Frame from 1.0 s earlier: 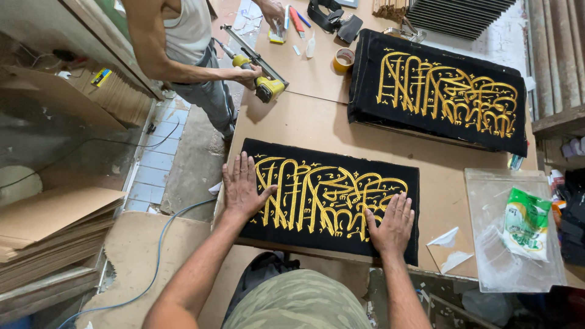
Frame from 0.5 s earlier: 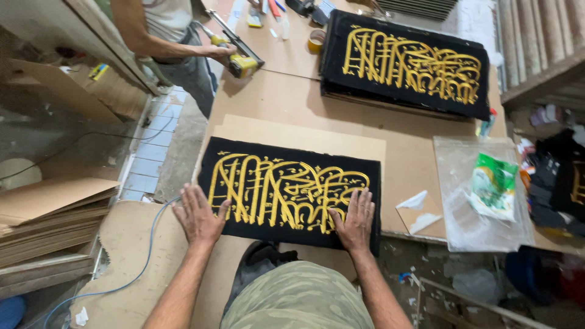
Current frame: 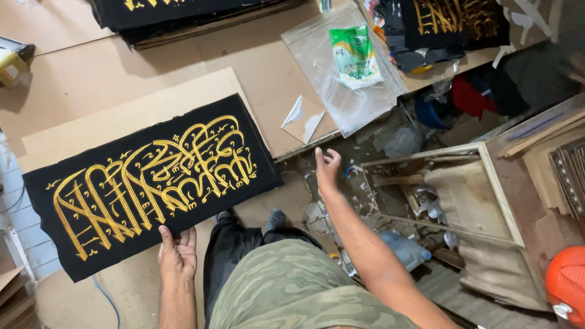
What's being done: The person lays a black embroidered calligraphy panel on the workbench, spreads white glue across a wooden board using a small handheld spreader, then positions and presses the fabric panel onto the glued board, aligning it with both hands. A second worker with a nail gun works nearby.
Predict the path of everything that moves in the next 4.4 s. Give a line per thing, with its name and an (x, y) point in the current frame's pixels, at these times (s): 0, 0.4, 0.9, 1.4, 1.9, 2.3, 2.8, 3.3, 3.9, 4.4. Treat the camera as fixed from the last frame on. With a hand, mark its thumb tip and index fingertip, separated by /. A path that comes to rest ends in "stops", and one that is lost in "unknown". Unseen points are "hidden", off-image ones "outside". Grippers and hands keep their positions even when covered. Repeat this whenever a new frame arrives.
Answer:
black panel with gold calligraphy: (154, 186) (146, 183) (158, 10) (193, 2) outside (202, 12) stops
small square brown glue spreader: (303, 120) (303, 120) (354, 137) (379, 153) (392, 135) (387, 102) (366, 83) (371, 51) (364, 71) (355, 76)
left hand: (161, 228)/(170, 221) (157, 213)/(155, 205) (170, 22)/(167, 21) outside/(224, 25) outside/(235, 7) (262, 64)/(263, 69) (323, 72)/(317, 70) (383, 30)/(388, 6) (377, 46)/(392, 14) (379, 47)/(381, 6)
right hand: (316, 144)/(329, 143) (308, 135)/(324, 137) (353, 149)/(353, 146) (375, 164)/(377, 163) (389, 146)/(398, 136) (389, 103)/(393, 96) (384, 84)/(384, 74) (389, 44)/(385, 39) (385, 64)/(378, 59) (364, 63)/(361, 67)

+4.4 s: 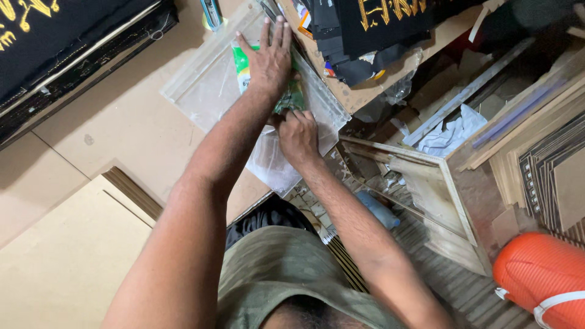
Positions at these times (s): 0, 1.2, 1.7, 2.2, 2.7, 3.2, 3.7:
small square brown glue spreader: (277, 120) (273, 135) (269, 175) (261, 183) (163, 317) outside outside
left hand: (301, 78)/(291, 15) (304, 61)/(274, 10) (105, 252)/(82, 247) outside outside outside outside
right hand: (280, 120)/(278, 124) (291, 137)/(283, 130) (289, 178)/(272, 169) (272, 187)/(268, 174) outside/(172, 308) outside outside

